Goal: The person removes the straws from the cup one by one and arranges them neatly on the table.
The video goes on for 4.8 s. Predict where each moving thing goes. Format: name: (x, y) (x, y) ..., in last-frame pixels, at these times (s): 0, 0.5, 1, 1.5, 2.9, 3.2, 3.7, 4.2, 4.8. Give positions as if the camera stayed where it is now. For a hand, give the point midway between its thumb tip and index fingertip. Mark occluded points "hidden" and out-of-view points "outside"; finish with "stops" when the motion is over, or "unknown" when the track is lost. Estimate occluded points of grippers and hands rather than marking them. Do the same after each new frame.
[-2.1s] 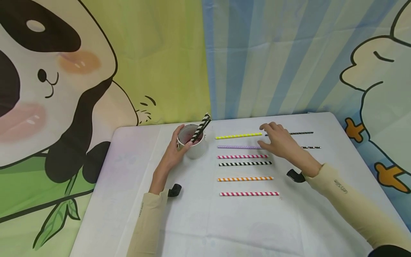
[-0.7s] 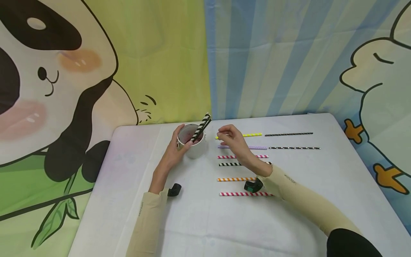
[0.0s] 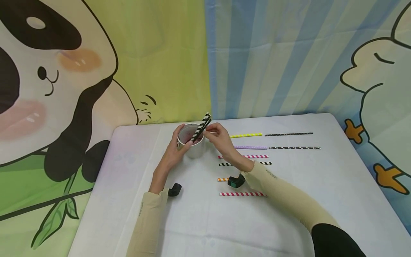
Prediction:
solid black straw: (204, 128) (204, 128) (204, 128) (204, 128) (208, 123) (212, 120) (216, 117) (222, 110) (231, 109)
right hand: (203, 130) (202, 131) (202, 130) (201, 130) (210, 122) (214, 118) (219, 113) (227, 104) (236, 104)

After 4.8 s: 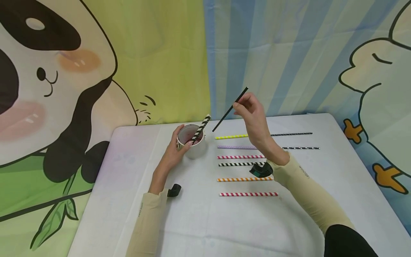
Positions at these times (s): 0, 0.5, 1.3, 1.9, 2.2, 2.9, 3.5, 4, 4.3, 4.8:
solid black straw: (230, 109) (239, 118) (250, 126) (265, 134) (271, 140) (291, 154) (297, 156) stops
right hand: (235, 105) (238, 113) (246, 126) (261, 136) (266, 141) (279, 153) (281, 155) stops

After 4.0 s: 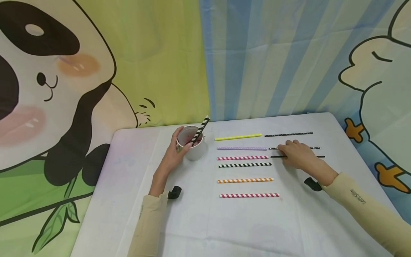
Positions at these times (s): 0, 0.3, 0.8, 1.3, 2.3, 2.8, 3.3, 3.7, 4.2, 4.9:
right hand: (284, 157) (283, 157) (284, 157) (282, 154) (265, 137) (250, 131) (230, 130) (212, 131) (201, 133) (200, 132)

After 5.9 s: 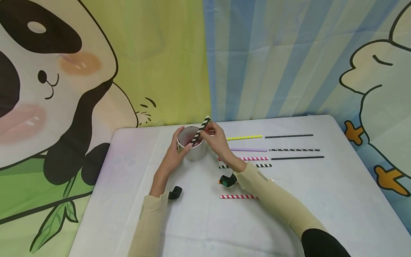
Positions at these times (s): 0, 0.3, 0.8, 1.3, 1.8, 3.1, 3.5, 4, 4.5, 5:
black straw with small white dots: (202, 130) (202, 130) (205, 128) (211, 124) (218, 119) (237, 131) (243, 136) (253, 144) (260, 150) (268, 153)
right hand: (200, 131) (201, 131) (205, 127) (212, 123) (220, 115) (234, 129) (240, 137) (247, 144) (255, 151) (261, 155)

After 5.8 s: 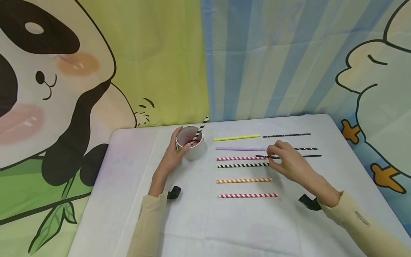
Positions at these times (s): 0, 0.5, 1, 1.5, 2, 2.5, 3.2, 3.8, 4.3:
black straw with small white dots: (277, 158) (287, 159) (296, 162) (299, 164) stops
right hand: (269, 160) (277, 161) (286, 163) (289, 166) (288, 166) (288, 166) (284, 162) (271, 151) (258, 145)

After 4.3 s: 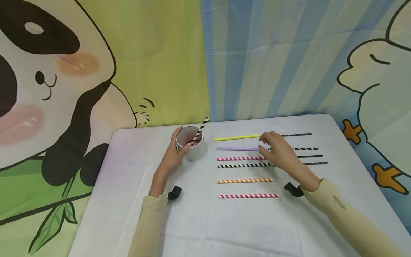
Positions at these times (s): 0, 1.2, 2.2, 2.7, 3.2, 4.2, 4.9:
right hand: (259, 145) (226, 139) (204, 134) (200, 132) (200, 131) (200, 131) (204, 127)

